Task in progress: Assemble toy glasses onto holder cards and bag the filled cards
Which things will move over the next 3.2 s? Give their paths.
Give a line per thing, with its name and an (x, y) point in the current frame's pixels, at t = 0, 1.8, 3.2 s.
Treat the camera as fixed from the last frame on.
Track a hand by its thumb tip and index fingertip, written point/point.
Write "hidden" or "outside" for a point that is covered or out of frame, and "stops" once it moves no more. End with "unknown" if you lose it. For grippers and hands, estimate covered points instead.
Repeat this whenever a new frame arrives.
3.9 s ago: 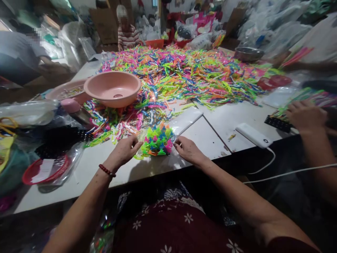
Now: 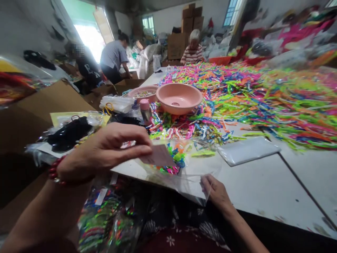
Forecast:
clear bag of colorful toy glasses: (174, 160) (171, 155) (135, 180)
white paper label: (158, 155) (163, 162) hidden
left hand: (136, 134)/(132, 134) (131, 134)/(137, 117) (97, 144)/(91, 140)
right hand: (201, 177)/(203, 185) (192, 134)/(186, 127) (162, 175)/(158, 167)

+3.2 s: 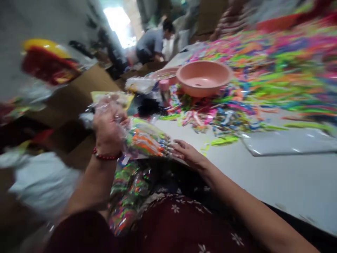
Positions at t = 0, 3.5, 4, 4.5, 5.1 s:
neon yellow toy glasses: hidden (209, 132) (224, 127) (224, 127) (211, 129)
left hand: (120, 106)/(115, 100) (147, 175)/(145, 181) (200, 154)/(202, 150) (197, 152)/(199, 145) (195, 146)/(196, 145)
right hand: (171, 146)/(170, 141) (200, 152)/(200, 150) (225, 143)/(223, 141) (196, 126)/(197, 125) (221, 140)/(219, 139)

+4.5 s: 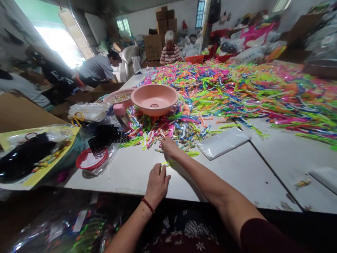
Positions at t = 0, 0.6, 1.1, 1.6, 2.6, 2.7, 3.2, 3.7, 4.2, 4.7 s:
neon yellow toy glasses: (166, 165) (166, 161) (163, 176) (160, 182) (160, 184) (160, 184) (159, 183) (143, 165) (127, 158) (127, 158)
neon yellow toy glasses: (192, 154) (192, 154) (192, 154) (192, 154) (192, 154) (192, 154) (192, 154) (186, 155) (162, 167) (160, 174)
small shiny cylindrical toy part: hidden (184, 156) (175, 181) (177, 178) (178, 184) (178, 184) (179, 185) (160, 164) (141, 152) (141, 152)
left hand: (167, 174)/(167, 166) (164, 168)/(164, 167) (166, 168)/(161, 169) (169, 172)/(165, 175) (172, 176)/(169, 179) (173, 176)/(169, 180) (173, 178)/(172, 178) (150, 160)/(150, 164) (171, 164)/(170, 167) (170, 172)/(163, 168)
right hand: (161, 145)/(161, 144) (183, 157)/(181, 155) (168, 186)/(170, 180) (176, 180)/(174, 179) (180, 188)/(178, 183) (180, 188)/(179, 183) (180, 187)/(178, 184) (191, 163)/(188, 156) (171, 176)/(169, 176) (184, 157)/(183, 157)

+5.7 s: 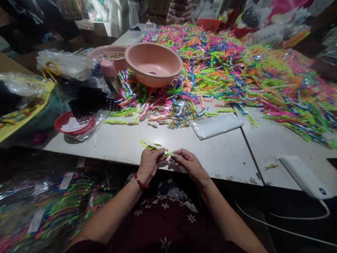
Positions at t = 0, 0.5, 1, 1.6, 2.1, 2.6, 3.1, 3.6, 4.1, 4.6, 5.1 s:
neon yellow toy glasses: (154, 148) (152, 149) (154, 144) (149, 142) (147, 141) (118, 121) stops
pink toy glasses: hidden hidden hidden hidden hidden hidden (147, 106) (170, 136) (160, 143) (157, 145) (156, 146)
small shiny cylindrical toy part: (172, 155) (169, 157) (167, 155) (161, 153) (160, 152) (133, 124) stops
small shiny cylindrical toy part: hidden hidden hidden hidden hidden (155, 122) (172, 142) (175, 139) (176, 145) (172, 154) (172, 156)
left hand: (167, 148)/(162, 147) (165, 149)/(161, 150) (165, 148)/(162, 151) (160, 146)/(157, 149) (160, 146)/(156, 148) (126, 122)/(121, 125) (146, 115)/(143, 114) (167, 147)/(165, 146) (167, 146)/(165, 148) (167, 146)/(163, 147) (168, 147)/(164, 150)
right hand: (174, 155)/(171, 156) (170, 158)/(169, 159) (167, 157)/(164, 156) (161, 155)/(160, 157) (160, 155)/(156, 155) (153, 127)/(151, 125) (168, 145)/(168, 143) (169, 138)/(168, 140) (174, 147)/(171, 146) (172, 157)/(171, 154) (173, 157)/(170, 155)

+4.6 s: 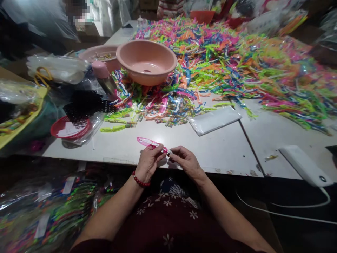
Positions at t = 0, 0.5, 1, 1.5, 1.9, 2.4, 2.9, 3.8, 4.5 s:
pink toy glasses: (152, 145) (151, 146) (151, 147) (135, 132) (127, 121) (133, 128) stops
orange toy glasses: hidden hidden hidden hidden hidden (159, 116) (153, 130) (157, 139) (157, 137)
small shiny cylindrical toy part: (170, 153) (169, 154) (169, 156) (155, 140) (151, 139) (145, 138) stops
small shiny cylindrical toy part: hidden hidden hidden hidden (182, 124) (182, 142) (174, 143) (174, 149) (172, 151)
left hand: (164, 144)/(161, 146) (165, 145)/(162, 149) (167, 147)/(163, 153) (147, 133)/(146, 137) (146, 120)/(147, 119) (158, 116)/(157, 115) (163, 129)/(158, 132) (170, 139)/(163, 139) (168, 140)/(164, 142)
right hand: (170, 155)/(169, 152) (171, 155)/(168, 154) (170, 156)/(168, 157) (168, 140)/(166, 136) (182, 127)/(180, 127) (178, 144)/(180, 144) (173, 148)/(171, 143) (175, 151)/(171, 149) (171, 153)/(169, 152)

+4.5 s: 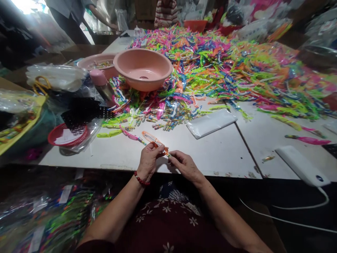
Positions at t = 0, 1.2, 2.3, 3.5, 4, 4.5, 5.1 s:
orange toy glasses: (155, 142) (126, 127) (128, 130) stops
small shiny cylindrical toy part: (169, 155) (139, 130) (137, 133) (137, 133) (137, 133) (137, 133) hidden
small shiny cylindrical toy part: hidden (171, 123) (176, 144) hidden hidden (177, 145) (178, 145)
empty pink plastic basin: (143, 69) (143, 69) (143, 69) (155, 67) (93, 67) outside outside
left hand: (165, 145)/(162, 146) (131, 123)/(126, 120) (142, 99)/(132, 94) (144, 65)/(146, 69) unknown
right hand: (169, 158)/(166, 157) (168, 127)/(169, 127) (178, 149)/(173, 143) unknown

